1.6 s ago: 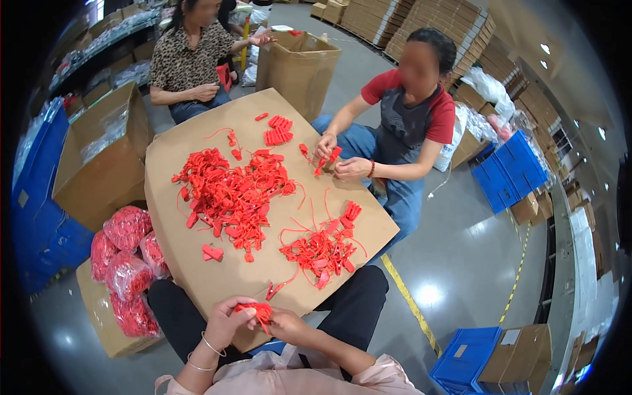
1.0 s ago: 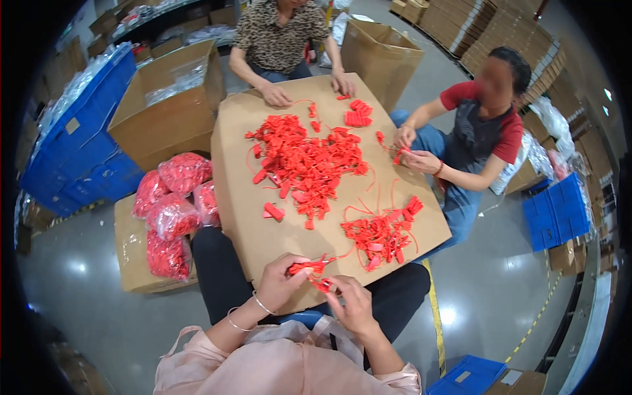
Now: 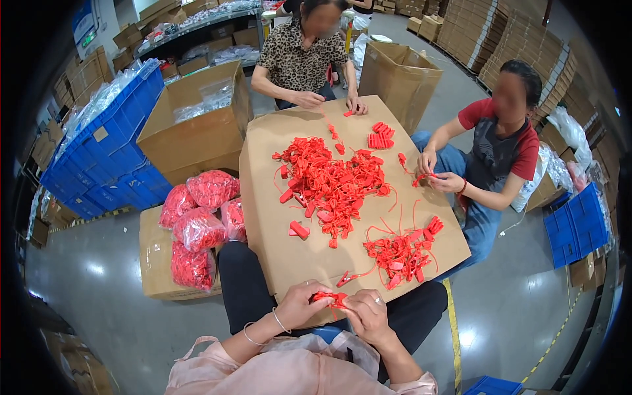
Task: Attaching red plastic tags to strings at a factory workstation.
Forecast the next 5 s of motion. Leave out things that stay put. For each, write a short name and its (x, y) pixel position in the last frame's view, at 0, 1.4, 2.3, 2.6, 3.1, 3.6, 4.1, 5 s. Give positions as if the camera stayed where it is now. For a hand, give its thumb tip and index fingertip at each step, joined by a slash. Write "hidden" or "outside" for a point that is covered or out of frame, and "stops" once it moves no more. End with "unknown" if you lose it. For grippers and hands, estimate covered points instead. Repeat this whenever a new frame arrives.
red string with small ornament: (345, 279) (345, 279) (345, 279) (345, 279) (346, 281) (310, 285) stops
left hand: (329, 301)/(330, 294) (324, 288)/(327, 281) (302, 265)/(303, 261) (298, 235)/(302, 228) (301, 242)/(300, 235) (303, 239)/(301, 231) (299, 242)/(298, 232) (305, 241)/(303, 234)
right hand: (344, 310)/(348, 302) (351, 303)/(343, 301) (358, 254)/(353, 243) (382, 260)/(377, 250) (356, 284)/(354, 275) (319, 286)/(315, 278) (348, 242)/(350, 231) (337, 290)/(337, 284)

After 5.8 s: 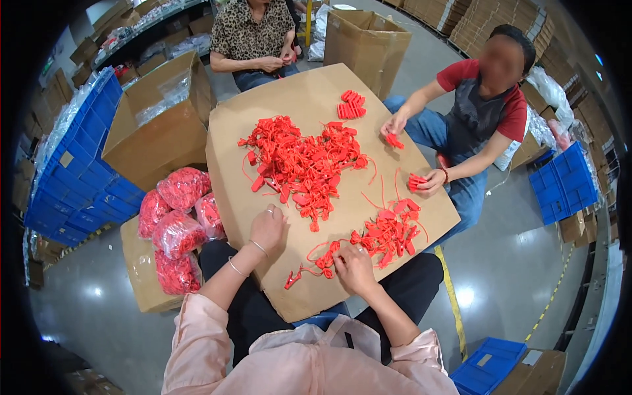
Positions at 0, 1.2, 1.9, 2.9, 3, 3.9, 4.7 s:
red string with small ornament: (293, 279) (322, 274) (330, 258) (314, 256) (316, 255) (315, 269) (312, 264)
red plastic tag: hidden (307, 263) (312, 258) (313, 269) (313, 269) (309, 280) (312, 274)
left hand: (284, 219)/(277, 215) (318, 267)/(316, 259) (323, 260)/(323, 260) (326, 271)/(325, 271) (327, 270)/(326, 268) (316, 282)/(323, 261) (308, 280)/(308, 270)
right hand: (338, 258)/(339, 255) (337, 265)/(340, 263) (349, 261)/(342, 255) (328, 268)/(327, 264) (329, 264)/(328, 263) (314, 278)/(314, 277) (326, 271)/(326, 270)

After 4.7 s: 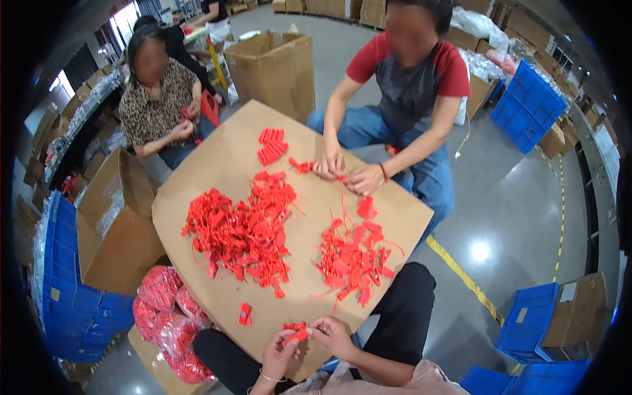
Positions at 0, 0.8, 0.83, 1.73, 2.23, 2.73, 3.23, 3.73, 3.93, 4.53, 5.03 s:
red string with small ornament: (294, 326) (299, 329) (299, 328) (300, 329) (295, 330) (290, 331) (293, 333) (296, 335) (298, 336) (303, 340) (293, 330)
red plastic tag: (296, 337) (291, 345) (291, 346) (292, 336) (294, 331) (300, 333) (304, 335) (301, 338) (297, 334) (297, 321) (315, 311)
left hand: (296, 344)/(292, 333) (297, 344)/(298, 341) (298, 345)/(299, 342) (290, 338)/(292, 334) (286, 334)/(287, 326) (293, 336)/(295, 325) (296, 337)/(299, 327) (301, 339)/(302, 328) (301, 337)/(299, 323) (301, 327)/(302, 309) (301, 328)/(303, 325)
right hand: (309, 329)/(309, 328) (307, 345)/(305, 342) (307, 345)/(306, 342) (309, 338)/(308, 334) (313, 332)/(312, 327) (314, 331)/(314, 329) (315, 335)/(317, 332) (311, 338)/(309, 334) (309, 334)/(308, 330) (313, 315)/(309, 319) (332, 295)/(329, 297)

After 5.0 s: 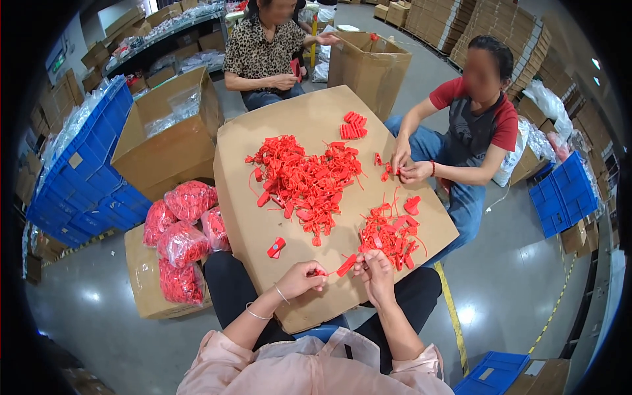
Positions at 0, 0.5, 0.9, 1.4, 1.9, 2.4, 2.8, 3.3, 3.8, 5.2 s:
red string with small ornament: (320, 275) (314, 290) (321, 287) (313, 289) (316, 299) (316, 302) (315, 301) (313, 293) hidden hidden
red plastic tag: (347, 265) (329, 280) (336, 295) (328, 271) (326, 278) (324, 281) (315, 282) (326, 298) (322, 302) (321, 303)
left hand: (326, 277)/(328, 276) (320, 277)/(325, 281) (326, 291)/(332, 291) (318, 273)/(323, 276) (325, 276)/(328, 277) (326, 281)/(327, 280) (324, 283)/(324, 281) (323, 294)/(322, 291) (320, 296)/(320, 295) (320, 295)/(320, 299)
right hand: (369, 255)/(366, 255) (331, 284)/(328, 280) (338, 272)/(333, 271) (331, 280)/(327, 279) (333, 284)/(334, 279) (332, 289)/(333, 284) (329, 290)/(329, 286) (328, 293)/(328, 290) (327, 295)/(324, 292) (324, 290)/(322, 288)

